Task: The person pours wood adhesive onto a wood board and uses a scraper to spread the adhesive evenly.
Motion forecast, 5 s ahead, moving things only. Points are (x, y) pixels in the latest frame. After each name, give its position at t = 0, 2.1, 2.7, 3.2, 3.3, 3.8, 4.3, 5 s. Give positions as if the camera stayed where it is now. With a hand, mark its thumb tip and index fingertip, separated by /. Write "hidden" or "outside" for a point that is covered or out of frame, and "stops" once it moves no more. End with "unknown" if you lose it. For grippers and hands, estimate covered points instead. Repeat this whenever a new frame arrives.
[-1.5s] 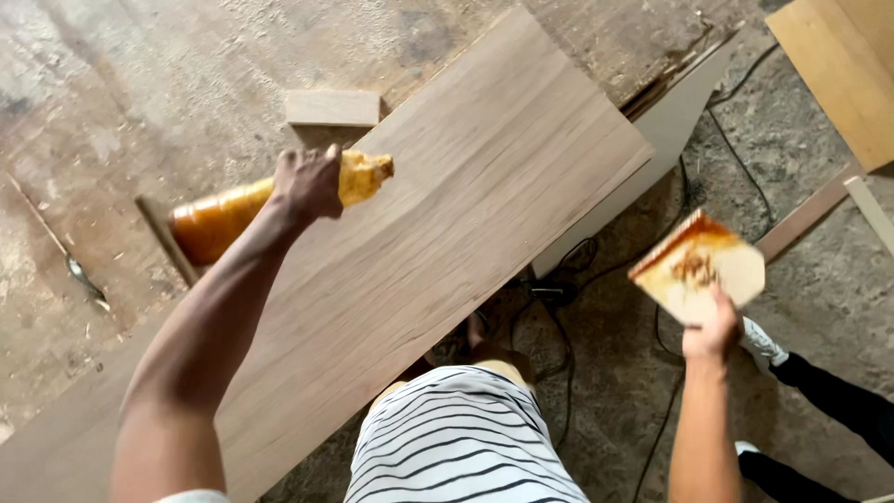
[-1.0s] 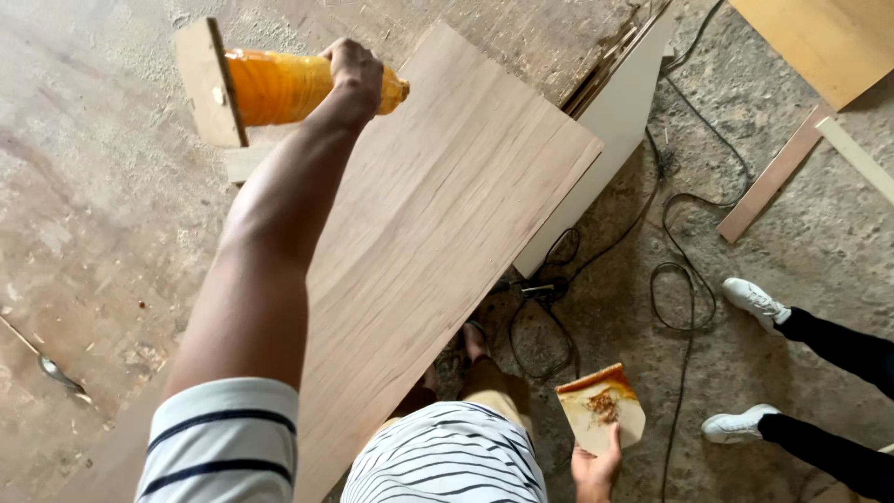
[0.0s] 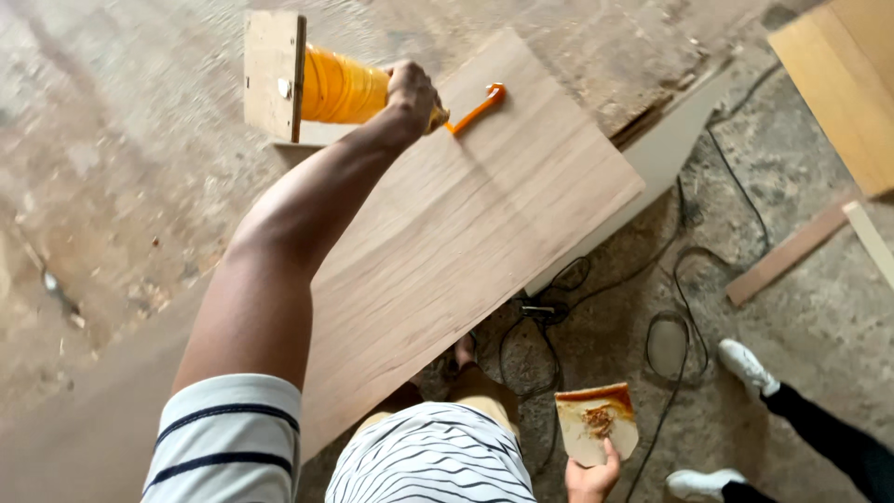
orange adhesive bottle with square wooden base: (349, 91) outside (71, 341) (357, 150) (368, 155) (255, 322) outside outside
flat glue-stained scraper: (596, 422) hidden (532, 405) (588, 433) (585, 425) (577, 379) (466, 409) (412, 450)
left hand: (433, 104)/(410, 103) outside (184, 331)/(185, 316) (451, 150)/(423, 147) (456, 154)/(430, 151) (336, 299)/(326, 299) (112, 494)/(87, 478) outside

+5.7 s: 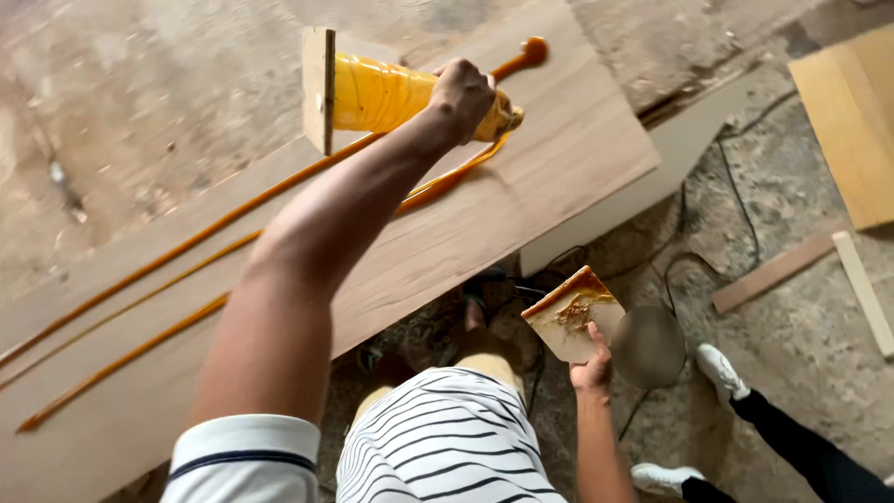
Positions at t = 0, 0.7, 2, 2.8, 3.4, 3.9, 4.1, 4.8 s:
orange adhesive bottle with square wooden base: (395, 99) (441, 150) (212, 66) (224, 80) stops
flat glue-stained scraper: (574, 314) (574, 110) (537, 179) (532, 50) (560, 13) (547, 17) (546, 16) (556, 40)
left hand: (469, 116)/(473, 97) (488, 151)/(481, 96) (237, 66)/(157, 70) (338, 344)/(340, 362) (342, 340)/(343, 357) (337, 350)/(341, 366) (337, 353)/(342, 370) (340, 348)/(344, 362)
right hand: (591, 324)/(597, 307) (573, 135)/(576, 127) (552, 201)/(523, 178) (542, 58)/(520, 63) (564, 22)/(543, 24) (550, 28)/(532, 23) (551, 30)/(532, 22) (567, 46)/(540, 50)

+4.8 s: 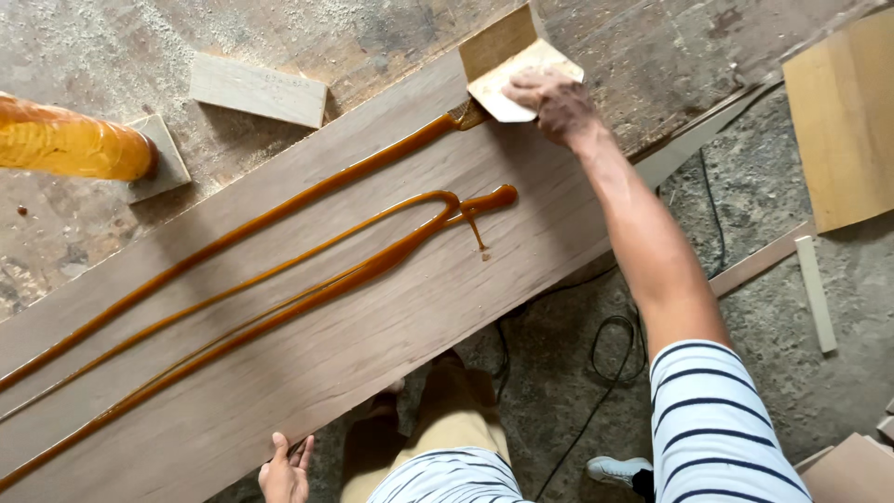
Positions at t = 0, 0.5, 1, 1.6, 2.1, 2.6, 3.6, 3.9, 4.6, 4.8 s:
flat glue-stained scraper: (522, 81) (564, 187) (578, 241) (582, 243) (607, 266) (650, 277) (612, 208) (679, 231) (581, 155) (600, 160)
left hand: (275, 433)/(283, 441) (273, 430)/(284, 441) (275, 429)/(282, 441) (275, 425)/(279, 443) (288, 409)/(292, 426) (310, 393)/(306, 417) (310, 397)/(311, 418) (313, 398)/(317, 420) stops
right hand: (536, 91)/(503, 92) (582, 202)/(543, 191) (608, 256)/(560, 246) (605, 265)/(564, 249) (626, 282)/(594, 278) (664, 297)/(636, 285) (637, 224)/(597, 224) (691, 235)/(655, 248) (604, 178)/(574, 181) (620, 174)/(587, 185)

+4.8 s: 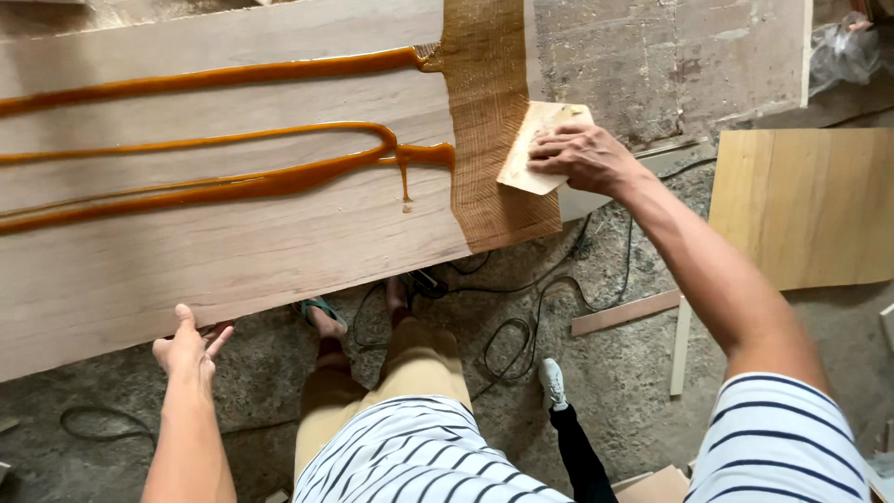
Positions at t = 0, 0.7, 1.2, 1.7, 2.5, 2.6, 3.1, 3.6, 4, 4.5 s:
flat glue-stained scraper: (543, 145) (541, 77) (567, 76) outside outside outside (441, 31) (423, 9) (423, 10) (424, 19)
right hand: (557, 165)/(524, 165) (556, 94)/(525, 97) (591, 103)/(548, 101) (557, 19)/(521, 24) (594, 7)/(556, 16) outside/(575, 4) (451, 57)/(421, 26) (425, 23)/(399, 6) (427, 29)/(402, 9) (433, 31)/(403, 9)

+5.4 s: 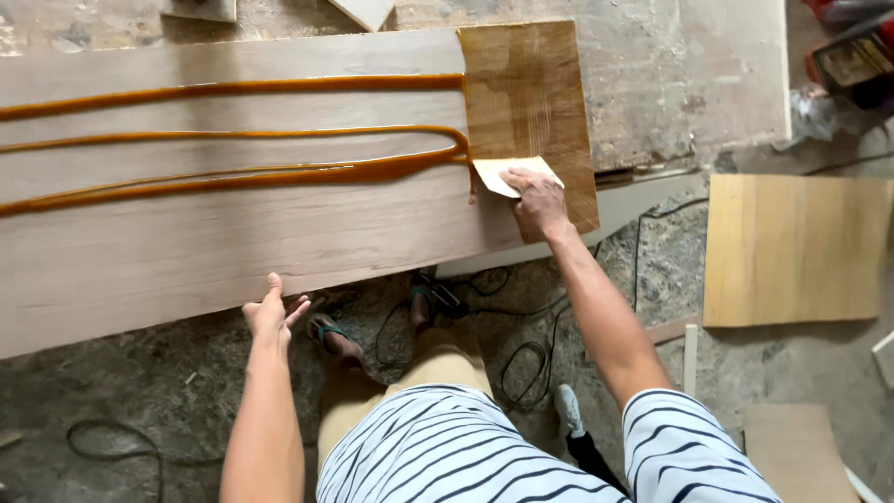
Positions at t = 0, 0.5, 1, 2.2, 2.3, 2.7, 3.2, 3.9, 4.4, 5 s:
flat glue-stained scraper: (515, 175) (514, 267) (472, 106) (438, 42) (440, 46) (461, 126) (480, 249) (397, 92) (381, 65) (381, 58)
left hand: (275, 276)/(273, 294) (214, 300)/(222, 315) (179, 295)/(168, 320) (171, 296)/(164, 320) (172, 296)/(166, 320) (176, 297)/(170, 321) (179, 297)/(181, 316) (178, 301)/(179, 319) (174, 302)/(169, 322) (175, 302)/(169, 320)
right hand: (526, 196)/(500, 176) (537, 288)/(508, 266) (480, 120)/(468, 105) (445, 63)/(421, 41) (448, 64)/(423, 44) (473, 150)/(446, 125) (489, 276)/(464, 247) (412, 112)/(397, 93) (389, 86)/(360, 60) (388, 83)/(362, 52)

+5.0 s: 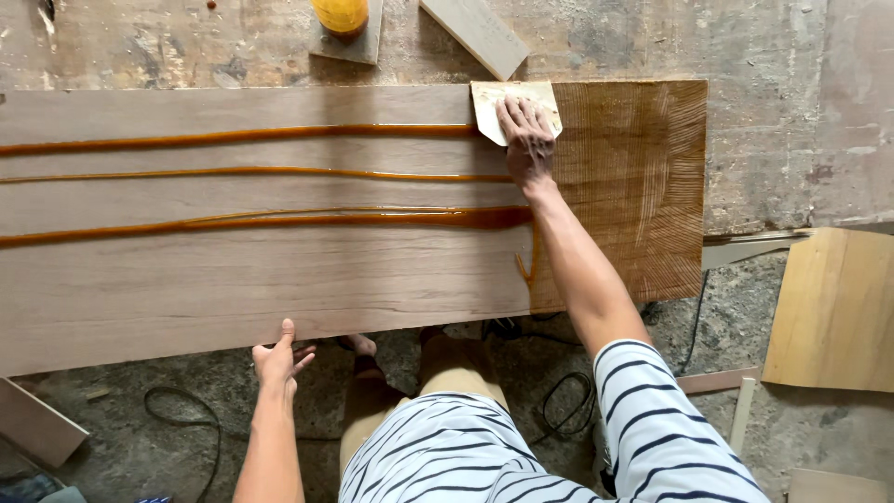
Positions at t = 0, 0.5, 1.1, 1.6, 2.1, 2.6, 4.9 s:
flat glue-stained scraper: (515, 109) (516, 113) (533, 239) (526, 318) (531, 322) (505, 363) (409, 277)
left hand: (289, 321)/(280, 335) (288, 321)/(278, 337) (291, 316)/(285, 330) (293, 321)/(285, 332) (293, 324)/(285, 335) (291, 329)/(281, 341) (45, 375)/(51, 391)
right hand: (517, 133)/(497, 103) (520, 144)/(502, 108) (538, 264)/(516, 237) (531, 344)/(509, 313) (538, 350)/(515, 321) (516, 388)/(505, 376) (413, 295)/(391, 270)

